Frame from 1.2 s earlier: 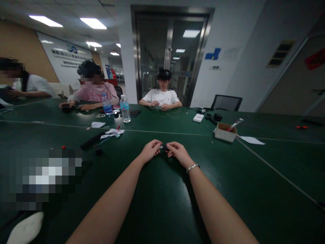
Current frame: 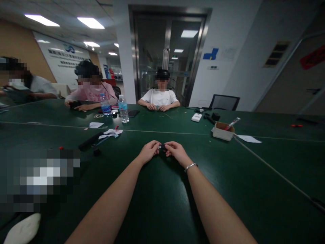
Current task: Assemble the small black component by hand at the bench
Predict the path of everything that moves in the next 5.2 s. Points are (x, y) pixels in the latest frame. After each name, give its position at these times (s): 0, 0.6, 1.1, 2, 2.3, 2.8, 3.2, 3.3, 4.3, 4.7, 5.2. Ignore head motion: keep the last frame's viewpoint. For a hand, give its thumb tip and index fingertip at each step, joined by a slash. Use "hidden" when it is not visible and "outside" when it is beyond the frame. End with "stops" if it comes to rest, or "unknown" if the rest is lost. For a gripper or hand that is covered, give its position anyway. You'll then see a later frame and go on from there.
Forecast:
right hand: (164, 146)/(165, 145) (164, 145)/(165, 145) (164, 145)/(164, 145) (166, 147)/(166, 138) (165, 149)/(168, 135) (167, 145)/(166, 139) stops

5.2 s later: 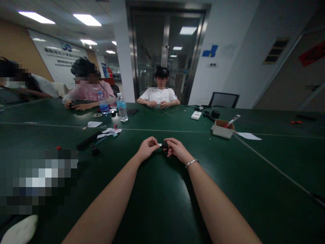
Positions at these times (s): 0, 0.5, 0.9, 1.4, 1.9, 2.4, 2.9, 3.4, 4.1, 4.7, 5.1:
left hand: (160, 146)/(157, 144) (160, 146)/(156, 144) (160, 146)/(156, 144) (160, 142)/(158, 142) (160, 144)/(159, 142) (159, 140)/(156, 148) (160, 141)/(155, 151) (159, 140)/(156, 151) (160, 141)/(159, 148) (161, 144)/(162, 141) (161, 144)/(161, 144)
right hand: (167, 142)/(165, 139) (166, 146)/(166, 137) (166, 145)/(165, 139) (165, 145)/(164, 141) (165, 145)/(164, 141) (165, 148)/(163, 143) (164, 150)/(160, 145) (164, 150)/(160, 144) (165, 143)/(162, 143) (168, 139)/(165, 142) (167, 142)/(164, 143)

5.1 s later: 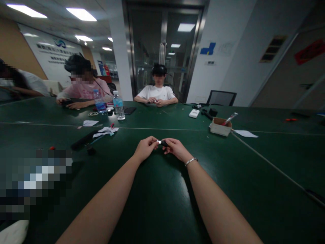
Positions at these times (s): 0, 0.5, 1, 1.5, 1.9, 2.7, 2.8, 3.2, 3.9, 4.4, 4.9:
left hand: (159, 142)/(159, 143) (159, 142)/(157, 145) (158, 141)/(156, 149) (157, 139)/(155, 150) (158, 139)/(156, 149) (160, 144)/(160, 144) (160, 144)/(160, 144) (159, 147)/(159, 144) (160, 145)/(158, 144) (159, 142)/(158, 147) (158, 140)/(157, 149)
right hand: (165, 140)/(161, 141) (164, 141)/(161, 141) (163, 143)/(160, 141) (162, 147)/(160, 140) (163, 147)/(161, 140) (163, 143)/(162, 141) (163, 142)/(162, 141) (164, 142)/(162, 140) (164, 142)/(162, 140) (163, 146)/(161, 141) (162, 148)/(159, 142)

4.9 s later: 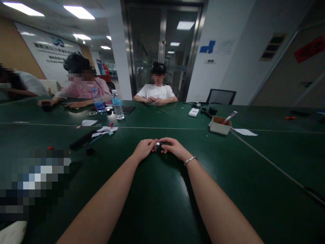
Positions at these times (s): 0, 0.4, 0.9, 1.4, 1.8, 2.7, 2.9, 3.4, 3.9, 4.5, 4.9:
left hand: (158, 139)/(156, 149) (158, 143)/(157, 139) (157, 141)/(156, 143) (157, 140)/(155, 145) (155, 138)/(153, 146) (152, 135)/(151, 147) (153, 137)/(155, 138) (156, 139)/(157, 139) (156, 138)/(152, 144) (156, 138)/(151, 149) (155, 138)/(154, 147)

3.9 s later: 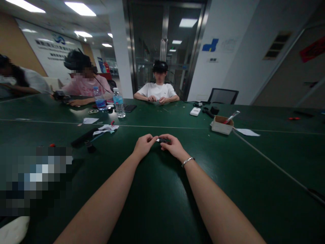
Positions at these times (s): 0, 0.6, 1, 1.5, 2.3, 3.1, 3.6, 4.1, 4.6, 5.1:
left hand: (157, 137)/(154, 143) (157, 137)/(153, 147) (156, 137)/(155, 145) (159, 141)/(161, 139) (159, 140)/(159, 142) (158, 138)/(157, 145) (156, 136)/(154, 146) (156, 138)/(157, 137) (158, 141)/(159, 138) (158, 140)/(159, 141)

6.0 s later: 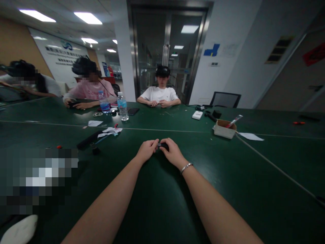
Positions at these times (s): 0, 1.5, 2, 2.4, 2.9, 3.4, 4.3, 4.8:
right hand: (161, 147)/(160, 144) (166, 145)/(165, 140) (165, 146)/(164, 141) (163, 149)/(161, 142) stops

